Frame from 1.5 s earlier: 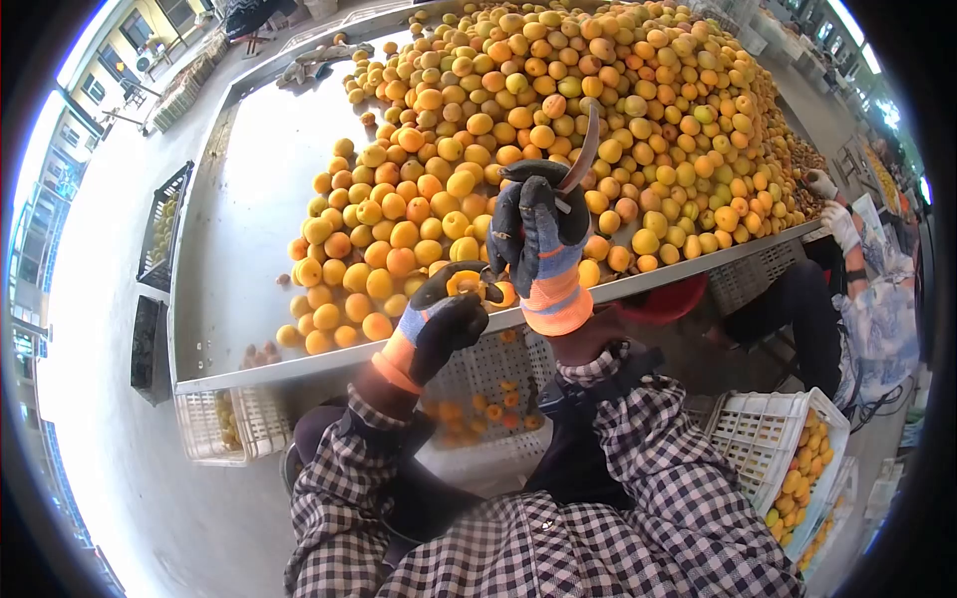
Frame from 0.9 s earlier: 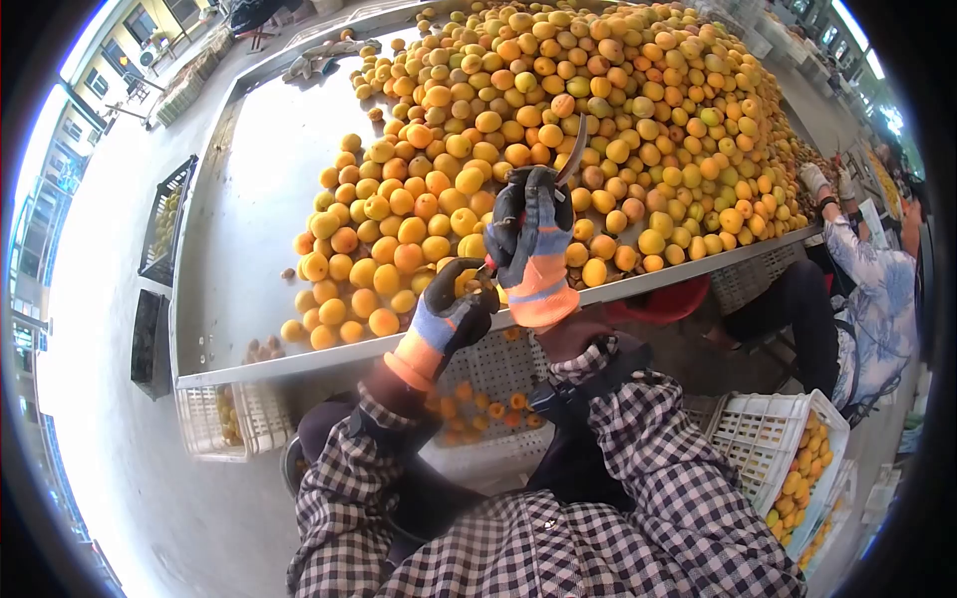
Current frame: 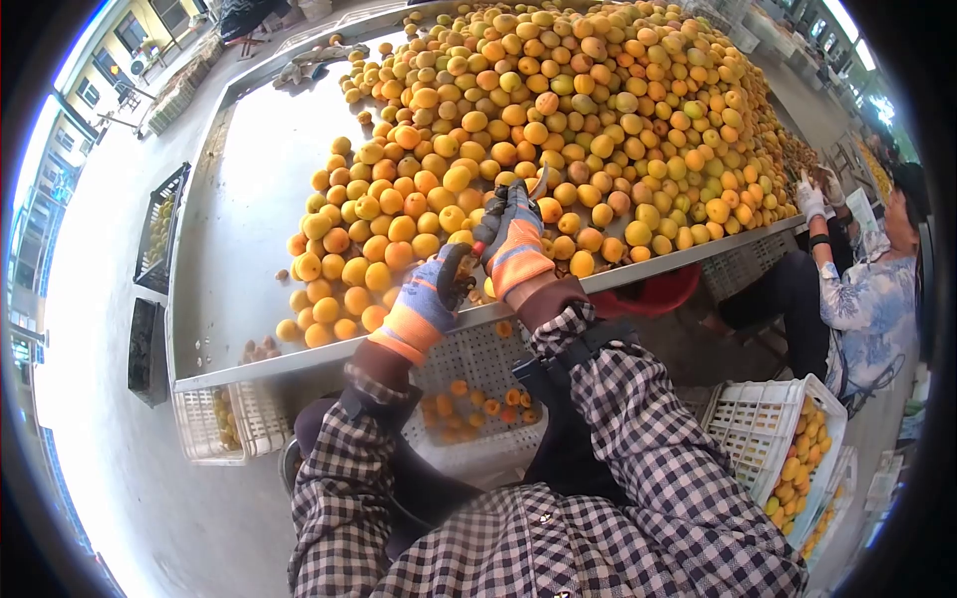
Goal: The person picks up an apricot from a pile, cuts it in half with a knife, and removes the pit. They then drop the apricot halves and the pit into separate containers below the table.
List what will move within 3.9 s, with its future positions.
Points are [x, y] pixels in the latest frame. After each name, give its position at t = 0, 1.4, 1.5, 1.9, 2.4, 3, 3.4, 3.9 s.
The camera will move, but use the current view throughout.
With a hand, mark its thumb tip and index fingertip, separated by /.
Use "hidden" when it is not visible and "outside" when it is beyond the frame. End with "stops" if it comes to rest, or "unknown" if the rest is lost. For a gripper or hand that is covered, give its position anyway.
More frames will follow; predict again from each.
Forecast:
curved knife: [532, 196] [572, 166] [570, 167] [566, 168] [534, 177] [525, 185] [472, 236] [456, 241]
cut orange apricot: [467, 269] [443, 262] [443, 264] [458, 285] [481, 318] hidden hidden hidden
red-blushed apricot: hidden [500, 285] [500, 285] [500, 285] [500, 285] [494, 265] [443, 227] [433, 230]
left hand: [460, 290]/[471, 246] [452, 269]/[451, 260] [452, 261]/[447, 248] [441, 256]/[426, 269] [489, 294]/[496, 299] [494, 274]/[495, 250] [447, 239]/[448, 217] [439, 243]/[434, 218]
right hand: [521, 178]/[505, 202] [551, 156]/[540, 171] [550, 157]/[537, 172] [545, 163]/[535, 173] [513, 182]/[511, 188] [506, 191]/[502, 194] [467, 257]/[475, 249] [456, 269]/[455, 251]

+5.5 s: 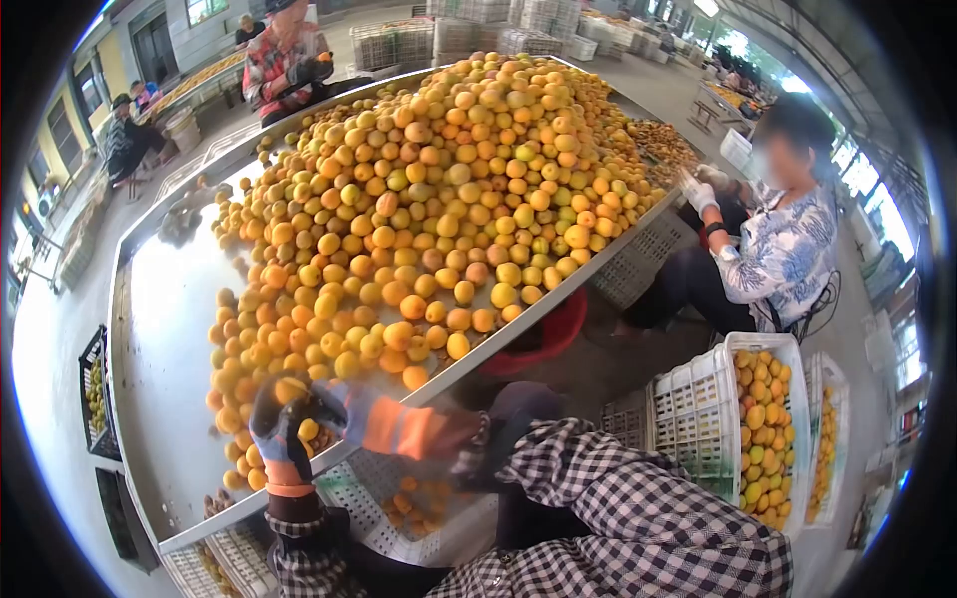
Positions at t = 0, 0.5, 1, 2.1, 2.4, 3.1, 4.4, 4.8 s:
curved knife: [313, 393] [303, 396] hidden [315, 386] [310, 389] [333, 376] [303, 379] [315, 368]
left hand: [296, 398]/[288, 376] [293, 393]/[284, 376] [284, 388]/[303, 400] [300, 394]/[290, 379] [302, 399]/[290, 383] [285, 404]/[283, 377] [311, 400]/[288, 365] [303, 394]/[286, 363]
right hand: [323, 419]/[312, 402] [316, 417]/[309, 396] [320, 419]/[314, 392] [317, 420]/[305, 386] [314, 422]/[300, 391] [331, 408]/[312, 380] [324, 403]/[309, 386] [316, 387]/[316, 370]

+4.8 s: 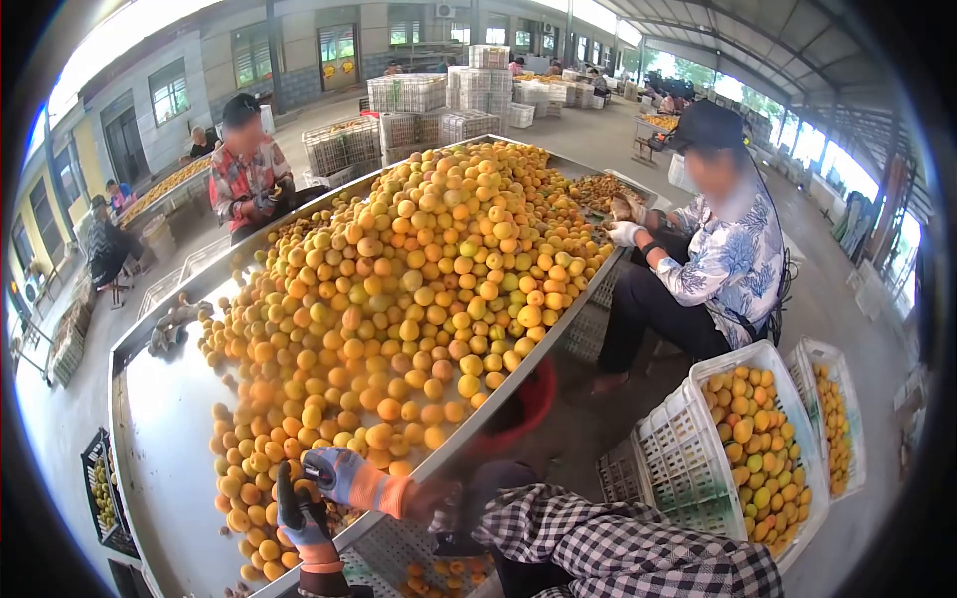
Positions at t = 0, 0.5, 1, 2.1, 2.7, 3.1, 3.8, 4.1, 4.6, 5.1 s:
curved knife: [309, 468] [315, 476] [312, 484] [333, 416] [339, 409] [344, 401] [342, 430] [340, 443] [316, 474] [324, 479]
red-blushed apricot: [305, 490] hidden hidden [339, 490] [341, 494] [328, 488] hidden hidden hidden hidden
yellow apricot: hidden hidden hidden [321, 472] [321, 472] [321, 472] [321, 472] [321, 475] [288, 486] [285, 494]
left hand: [303, 491]/[284, 466] [303, 482]/[300, 468] [279, 470]/[281, 464] [351, 489]/[342, 477] [345, 488]/[330, 478] [329, 477]/[317, 471] [339, 500]/[334, 489] [340, 493]/[322, 475] [294, 490]/[291, 470] [298, 494]/[294, 470]
right hand: [313, 484]/[311, 470] [312, 489]/[313, 477] [306, 493]/[301, 481] [311, 424]/[302, 421] [327, 402]/[317, 420] [334, 393]/[317, 407] [341, 441]/[337, 426] [346, 466]/[338, 445] [329, 489]/[323, 477] [341, 494]/[329, 484]

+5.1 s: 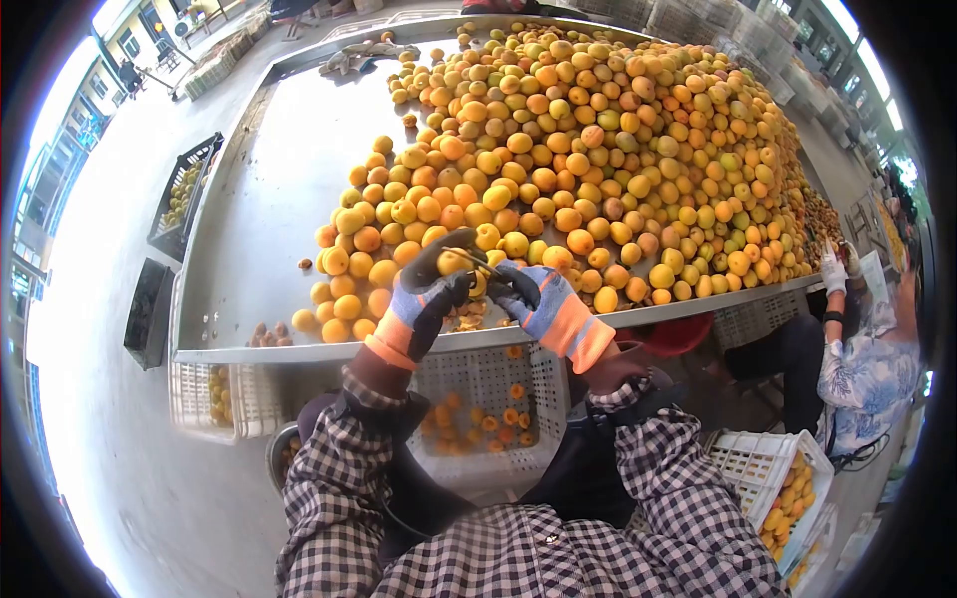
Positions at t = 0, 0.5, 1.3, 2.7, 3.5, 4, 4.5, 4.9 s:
curved knife: [492, 271] [482, 277] [478, 277] [467, 283] [469, 273] [468, 268] [476, 269] [468, 264]
left hand: [470, 271]/[472, 241] [478, 291]/[472, 247] [464, 286]/[458, 240] [459, 287]/[460, 249] [456, 275]/[457, 242] [457, 261]/[475, 260] [468, 274]/[462, 243] [464, 267]/[458, 248]
right hand: [499, 297]/[493, 279] [493, 305]/[484, 287] [485, 304]/[477, 286] [465, 312]/[458, 291] [461, 313]/[457, 286] [450, 304]/[455, 277] [466, 297]/[477, 254] [462, 292]/[463, 255]

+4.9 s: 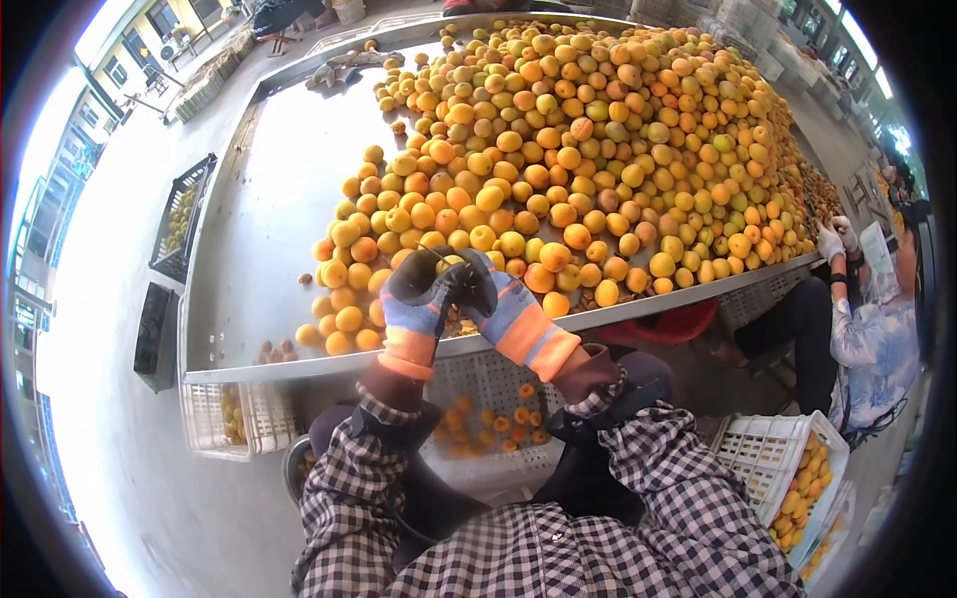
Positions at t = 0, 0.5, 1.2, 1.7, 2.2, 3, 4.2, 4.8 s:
curved knife: [461, 269] [495, 254] [474, 293] [569, 225] [557, 223] [597, 202] [488, 268] [469, 281]
yellow apricot: [447, 268] [447, 282] [454, 293] [475, 300] [486, 306] [470, 280] hidden hidden
large orange apricot: [555, 256] [555, 256] [555, 256] hidden hidden hidden [450, 272] [448, 273]
left hand: [456, 272]/[449, 254] [446, 278]/[451, 243] [455, 309]/[447, 281] [484, 315]/[483, 286] [500, 314]/[497, 288] [484, 281]/[481, 273] [466, 294]/[448, 252] [465, 298]/[448, 255]
right hand: [457, 297]/[455, 260] [474, 277]/[472, 251] [469, 321]/[460, 299] [536, 222]/[519, 205] [523, 225]/[512, 203] [575, 185]/[563, 197] [492, 286]/[490, 267] [473, 315]/[475, 293]

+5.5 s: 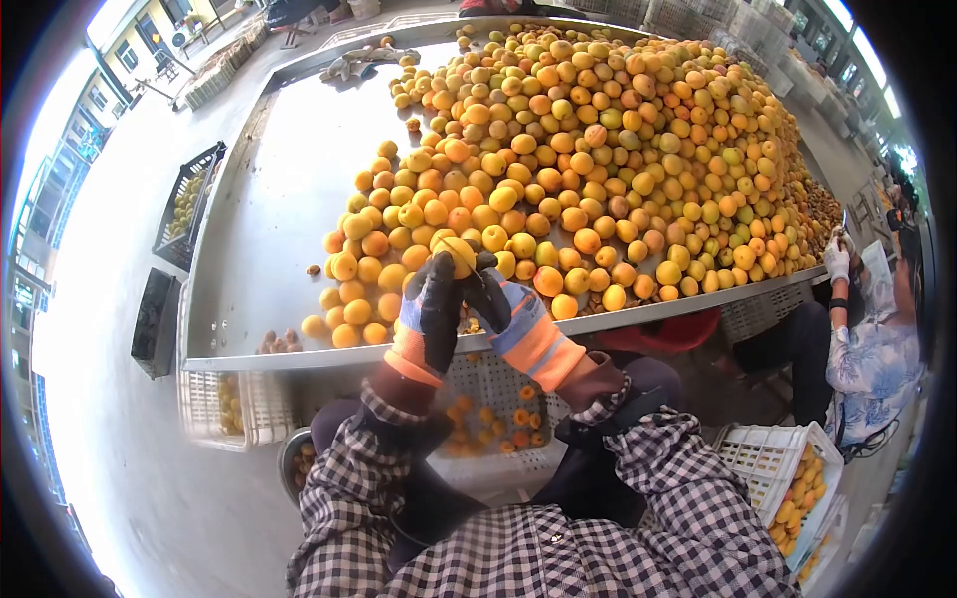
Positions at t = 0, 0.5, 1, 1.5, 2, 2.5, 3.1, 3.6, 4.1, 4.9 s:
curved knife: [474, 271] [478, 277] [470, 281] [473, 267] [478, 268] [504, 261] [517, 254] [577, 228] [585, 226] [570, 212]
large orange apricot: [455, 257] [460, 265] [458, 269] [457, 265] [463, 266] [461, 285] [454, 284] [487, 305] [500, 302] [499, 296]
left hand: [445, 260]/[478, 261] [459, 269]/[476, 258] [451, 269]/[472, 260] [446, 256]/[477, 267] [475, 272]/[471, 247] [457, 279]/[467, 248] [468, 285]/[468, 268] [503, 320]/[503, 290] [512, 316]/[510, 288] [513, 302]/[508, 280]
right hand: [470, 305]/[468, 286] [472, 307]/[470, 284] [465, 306]/[462, 288] [460, 303]/[460, 285] [460, 302]/[463, 260] [486, 278]/[481, 256] [487, 275]/[487, 261] [547, 220]/[529, 216] [556, 223]/[534, 206] [552, 209]/[533, 203]

